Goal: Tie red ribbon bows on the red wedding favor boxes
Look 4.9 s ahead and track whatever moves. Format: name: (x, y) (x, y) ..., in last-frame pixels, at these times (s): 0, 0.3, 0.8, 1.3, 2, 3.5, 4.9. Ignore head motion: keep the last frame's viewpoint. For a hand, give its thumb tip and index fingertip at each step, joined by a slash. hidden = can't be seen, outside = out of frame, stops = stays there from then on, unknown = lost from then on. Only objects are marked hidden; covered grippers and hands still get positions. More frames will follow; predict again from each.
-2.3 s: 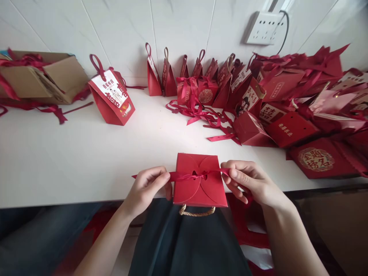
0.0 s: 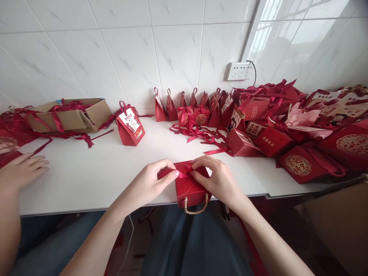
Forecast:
left hand: (178, 171)/(175, 179) (183, 164)/(189, 171) (175, 166)/(184, 171) (194, 157)/(190, 166) (184, 172)/(189, 171) (188, 167)/(192, 180) (186, 182)/(186, 187)
right hand: (194, 171)/(191, 173) (193, 169)/(188, 169) (191, 169)/(186, 170) (193, 171)/(187, 176) (194, 170)/(196, 167) (200, 173)/(197, 177) (201, 168)/(213, 182)

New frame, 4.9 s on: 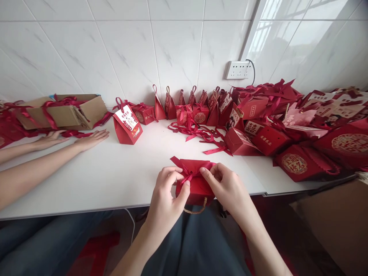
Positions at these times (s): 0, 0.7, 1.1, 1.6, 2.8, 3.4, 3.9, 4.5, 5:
square red favor box with ribbon and gold rope handles: (195, 181) (192, 185) (192, 184) (192, 188) (188, 191) (191, 185) (184, 179) (182, 177) (178, 177)
left hand: (185, 181)/(186, 186) (175, 174)/(173, 187) (174, 172)/(169, 185) (175, 170)/(167, 184) (182, 155)/(181, 163) (172, 157)/(171, 158) (180, 195)/(185, 185) (175, 181)/(177, 173) (175, 183)/(174, 189)
right hand: (200, 167)/(213, 181) (208, 173)/(210, 181) (205, 167)/(211, 180) (204, 167)/(210, 178) (198, 154)/(207, 161) (198, 156)/(201, 160) (222, 173)/(207, 167) (197, 194)/(200, 186) (196, 165)/(203, 178)

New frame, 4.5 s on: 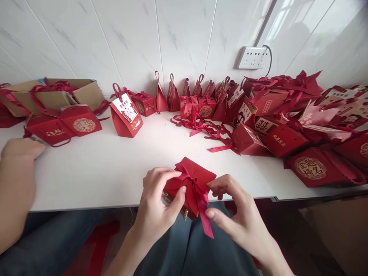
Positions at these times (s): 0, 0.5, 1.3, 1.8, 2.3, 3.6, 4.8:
square red favor box with ribbon and gold rope handles: (191, 186) (187, 185) (188, 188) (190, 185) (187, 187) (194, 194) (185, 188)
left hand: (180, 185)/(183, 176) (180, 189)/(178, 195) (193, 173)/(202, 181) (192, 172)/(204, 171) (196, 178)/(203, 159) (152, 174)/(157, 185) (170, 170)/(156, 187)
right hand: (207, 203)/(209, 192) (204, 167)/(211, 182) (209, 182)/(211, 184) (200, 219)/(202, 228) (230, 209)/(238, 230) (260, 210)/(224, 212) (197, 162)/(203, 174)

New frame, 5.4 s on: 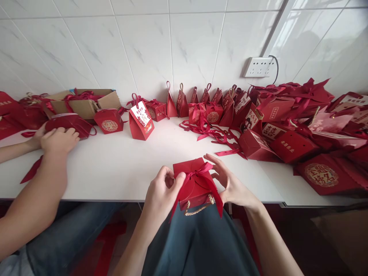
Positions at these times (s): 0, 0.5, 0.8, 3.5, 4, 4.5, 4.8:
square red favor box with ribbon and gold rope handles: (194, 182) (198, 181) (215, 181) hidden hidden hidden hidden
tapered red favor box with white illustrated tag and window: (141, 121) (141, 121) (141, 121) (141, 121) (141, 121) (140, 124) (160, 117)
left hand: (182, 173)/(173, 184) (184, 174)/(180, 180) (214, 199)/(222, 202) (197, 193)/(197, 192) (208, 191)/(213, 187) (135, 116)/(124, 114) (151, 110)/(150, 111)
right hand: (212, 205)/(206, 156) (202, 205)/(213, 153) (214, 205)/(241, 157) unknown

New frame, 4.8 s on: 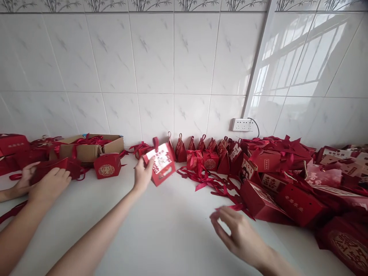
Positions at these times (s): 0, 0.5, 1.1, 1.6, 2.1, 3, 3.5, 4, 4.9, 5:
tapered red favor box with white illustrated tag and window: (160, 163) (194, 200) (193, 207) (195, 211) (194, 212) (194, 212) (194, 213) (206, 187) (201, 190) (201, 189)
left hand: (153, 158)/(152, 158) (188, 187)/(185, 191) (191, 193)/(189, 184) (191, 195)/(194, 189) (195, 193)/(196, 193) (190, 193)/(199, 187) (191, 192)/(198, 189) (190, 193)/(177, 168) (180, 177)/(186, 185) (180, 176)/(187, 188)
right hand: (215, 218)/(212, 221) (203, 186)/(207, 180) (202, 195)/(205, 195) (201, 196)/(207, 198) (200, 196)/(208, 197) (200, 193)/(203, 196) (201, 192)/(204, 195) (221, 179)/(220, 175) (221, 174)/(219, 186) (220, 174)/(222, 188)

